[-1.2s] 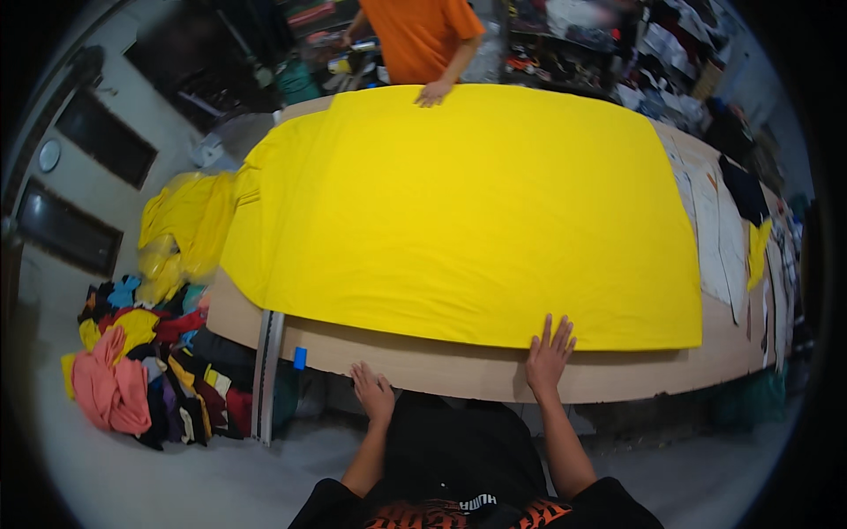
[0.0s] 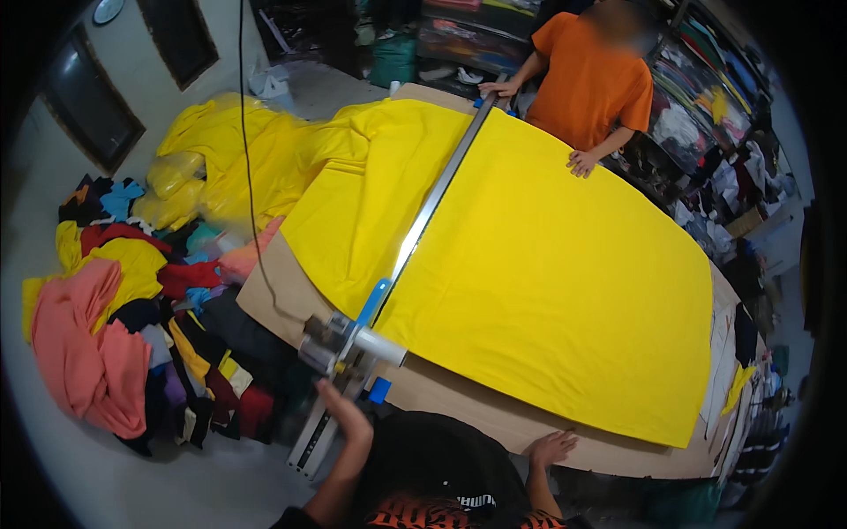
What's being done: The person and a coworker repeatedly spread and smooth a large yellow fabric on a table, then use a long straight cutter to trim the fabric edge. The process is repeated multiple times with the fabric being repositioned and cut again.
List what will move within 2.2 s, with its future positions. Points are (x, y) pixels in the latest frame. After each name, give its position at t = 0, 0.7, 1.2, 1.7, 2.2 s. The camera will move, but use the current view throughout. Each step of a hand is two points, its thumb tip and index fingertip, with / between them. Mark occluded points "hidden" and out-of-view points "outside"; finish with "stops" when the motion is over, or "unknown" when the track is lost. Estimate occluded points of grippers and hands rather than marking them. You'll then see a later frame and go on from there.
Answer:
electric fabric cutter with silver handle: (341, 345) (437, 167) (503, 88) stops
long metal cutter guide rail: (397, 271) (397, 271) (397, 271) (397, 263) (405, 250)
left hand: (322, 383)/(319, 379) (531, 260)/(547, 248) (396, 358)/(404, 353) (313, 382)/(317, 399) (300, 382)/(302, 402)
right hand: (558, 433)/(572, 432) (559, 426)/(574, 424) (579, 450)/(587, 449) (522, 323)/(539, 309) (388, 331)/(393, 307)

